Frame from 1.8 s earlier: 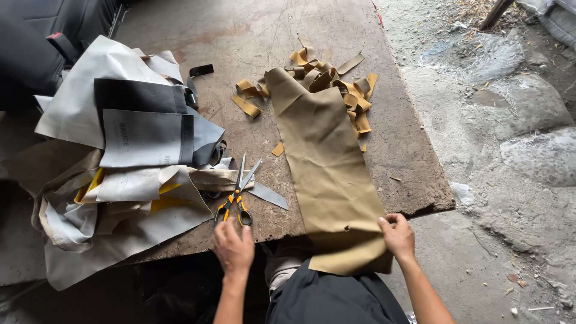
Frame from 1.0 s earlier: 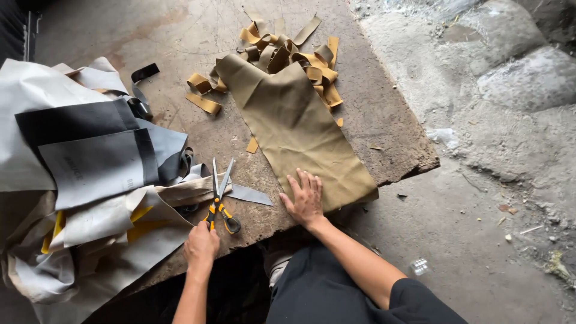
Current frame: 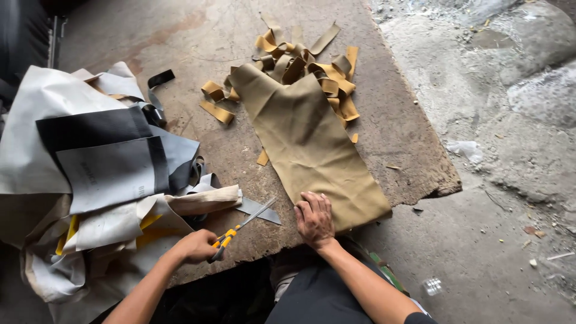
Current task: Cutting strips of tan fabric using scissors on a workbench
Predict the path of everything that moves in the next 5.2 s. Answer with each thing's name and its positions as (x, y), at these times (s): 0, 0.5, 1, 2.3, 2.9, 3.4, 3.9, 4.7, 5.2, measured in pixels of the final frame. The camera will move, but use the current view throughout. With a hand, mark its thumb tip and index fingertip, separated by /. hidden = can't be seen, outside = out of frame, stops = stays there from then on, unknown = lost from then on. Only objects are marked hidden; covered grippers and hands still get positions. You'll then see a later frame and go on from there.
yellow-handled scissors: (236, 229) (267, 198) (270, 198) (304, 176) (319, 171) (326, 156) (219, 155) (336, 243) (367, 249)
tan fabric piece with a small hole: (309, 153) (310, 150) (310, 149) (313, 147) (314, 148) (323, 155) (345, 188) (319, 134) (325, 155)
tapered tan fabric piece: hidden hidden hidden hidden hidden hidden (295, 117) (275, 78) (284, 88)
left hand: (223, 258)/(213, 256) (253, 220)/(249, 218) (256, 220)/(249, 220) (284, 195)/(277, 194) (301, 185)/(295, 185) (310, 171)/(306, 173) (233, 172)/(230, 177) (356, 278)/(356, 280) (388, 273)/(388, 280)
right hand: (296, 208)/(298, 205) (295, 208)/(298, 206) (296, 209)/(299, 207) (297, 210)/(297, 204) (297, 210)/(297, 205) (296, 211)/(296, 207) (296, 172)/(292, 163) (356, 173)/(368, 173) (368, 191)/(375, 191)

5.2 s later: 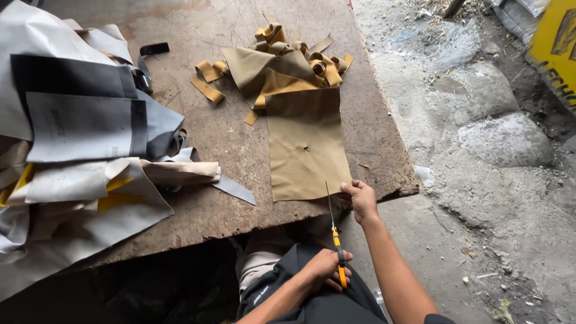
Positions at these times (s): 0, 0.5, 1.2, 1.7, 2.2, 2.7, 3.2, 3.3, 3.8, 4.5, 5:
yellow-handled scissors: (335, 232) (340, 233) (339, 228) (343, 227) (345, 222) (346, 211) (349, 191) (348, 186) (353, 173) (354, 152) (351, 151)
tan fabric piece with a small hole: (306, 145) (311, 157) (314, 163) (315, 167) (318, 169) (321, 172) (319, 172) (319, 171) (320, 170) (320, 172) (316, 172)
left hand: (351, 256)/(350, 264) (354, 260)/(350, 266) (347, 258)/(342, 262) (349, 255)/(347, 260) (352, 250)/(353, 252) (356, 238)/(350, 240) (354, 214)/(351, 217) (352, 208)/(351, 213) (357, 193)/(357, 198) (360, 168)/(360, 172) (354, 172)/(356, 173)
right hand: (341, 184)/(347, 184) (340, 210)/(342, 207) (340, 218)/(341, 217) (342, 220)/(343, 222) (345, 222)/(343, 223) (348, 222)/(351, 227) (347, 233)/(342, 221) (348, 232)/(343, 224) (350, 235)/(346, 223) (350, 237)/(351, 235) (352, 236)/(347, 226)

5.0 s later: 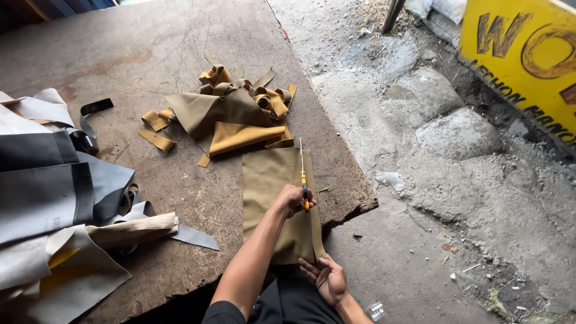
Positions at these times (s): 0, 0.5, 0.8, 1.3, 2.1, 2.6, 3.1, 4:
yellow-handled scissors: (303, 176) (301, 166) (278, 198) (241, 285) (273, 270) (283, 275) (288, 269) (293, 258)
tan fabric piece with a small hole: (275, 202) (285, 212) (275, 206) (272, 206) (271, 197) (273, 203) (269, 208) (273, 217)
tan fabric strip: (316, 216) (314, 213) (313, 207) (310, 191) (305, 170) stops
left hand: (310, 197)/(312, 197) (303, 186)/(308, 185) (289, 223)/(288, 224) (260, 321)/(259, 313) (280, 305)/(280, 310) (290, 310)/(285, 318) (298, 303)/(296, 308) (301, 293)/(303, 294)
right hand: (319, 260)/(314, 251) (315, 262)/(308, 259) (306, 252)/(304, 250) (283, 236)/(282, 232) (279, 238)/(286, 214) (290, 236)/(311, 200) (289, 252)/(296, 210) (296, 239)/(300, 205)

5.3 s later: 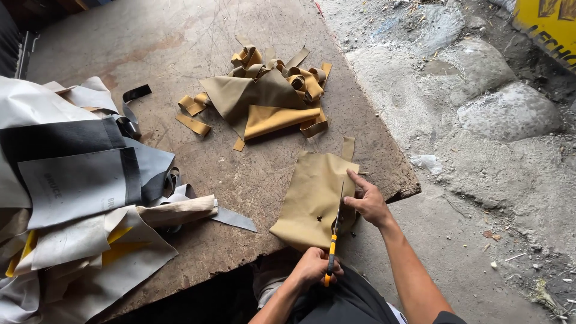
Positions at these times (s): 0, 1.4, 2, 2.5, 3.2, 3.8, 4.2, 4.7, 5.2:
yellow-handled scissors: (335, 233) (337, 216) (341, 220) (335, 226) (318, 236) (322, 238) stops
tan fabric piece with a small hole: (315, 200) (313, 202) (309, 206) (311, 206) (312, 137) (317, 152) (316, 159) (316, 161) (320, 164)
tan fabric strip: hidden hidden hidden (359, 234) (334, 226) (290, 213) stops
left hand: (339, 268)/(338, 266) (341, 254)/(338, 250) (345, 249)/(342, 246) (330, 263)/(334, 266) (330, 269)/(331, 263) (332, 272)/(335, 268) (333, 273)/(334, 273) (333, 269)/(331, 271) (331, 272)/(331, 277)
right hand: (343, 199)/(349, 171) (339, 208)/(362, 167) (335, 196)/(343, 186) (338, 176)/(338, 177) (320, 187)/(316, 171) (324, 184)/(322, 163) (322, 204)/(322, 171) (321, 207)/(324, 168) (329, 219)/(337, 177)

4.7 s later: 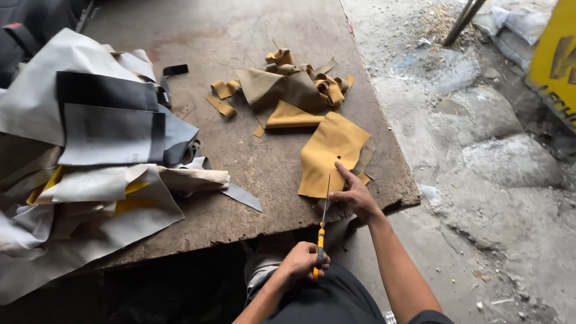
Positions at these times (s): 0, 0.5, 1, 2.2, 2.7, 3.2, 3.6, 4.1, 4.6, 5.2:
yellow-handled scissors: (322, 228) (324, 231) (327, 229) (329, 236) (328, 227) (326, 225) (331, 231) (329, 224) (333, 220) (335, 216)
tan fabric piece with a small hole: (330, 155) (333, 160) (333, 162) (324, 181) (320, 187) (317, 191) (320, 193) stops
left hand: (328, 258)/(326, 260) (326, 261)/(326, 266) (327, 263)/(325, 267) (334, 262)/(332, 266) (331, 256)/(330, 261) (330, 255)/(327, 258) (332, 264)/(333, 265) (327, 256)/(328, 257) (335, 253)/(331, 252) (340, 246)/(333, 249)
right hand: (328, 197)/(336, 164) (333, 210)/(346, 175) (335, 212)/(348, 175) (335, 211)/(346, 175) (334, 211)/(345, 175) (331, 219)/(343, 177) (342, 199)/(346, 169) (342, 205)/(351, 170) (343, 196)/(354, 166) (347, 204)/(362, 167)

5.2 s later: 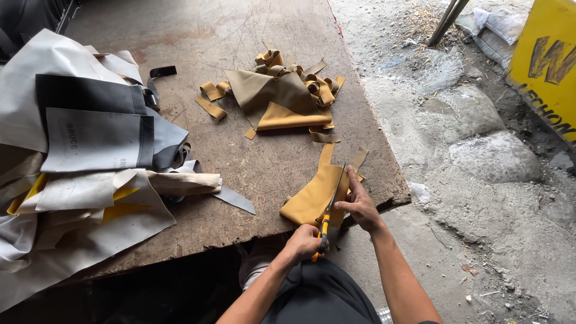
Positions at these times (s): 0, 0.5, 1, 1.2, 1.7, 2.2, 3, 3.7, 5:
yellow-handled scissors: (327, 217) (325, 223) (326, 224) (326, 230) (310, 229) (318, 231) (321, 235) (322, 239) (323, 235)
tan fabric piece with a small hole: (311, 198) (308, 202) (316, 188) (338, 149) (318, 144) (321, 164) (319, 172) (316, 179) (316, 188)
tan fabric strip: (339, 202) (337, 196) (341, 206) (365, 161) (337, 137) hidden hidden (339, 137) (339, 137)
left hand: (332, 246)/(325, 250) (327, 244)/(325, 246) (325, 258)/(326, 260) (327, 266)/(324, 265) (318, 261)/(321, 256) (324, 261)/(323, 264) (328, 268)/(325, 271) (329, 271)/(327, 276) (328, 267)/(326, 269)
right hand: (338, 204)/(352, 167) (319, 200)/(327, 193) (339, 170)/(341, 168) (362, 112)/(365, 117) (310, 177)/(316, 164) (328, 197)/(336, 171) (327, 215)/(332, 181) (327, 199)/(329, 179) (328, 223)/(334, 187)

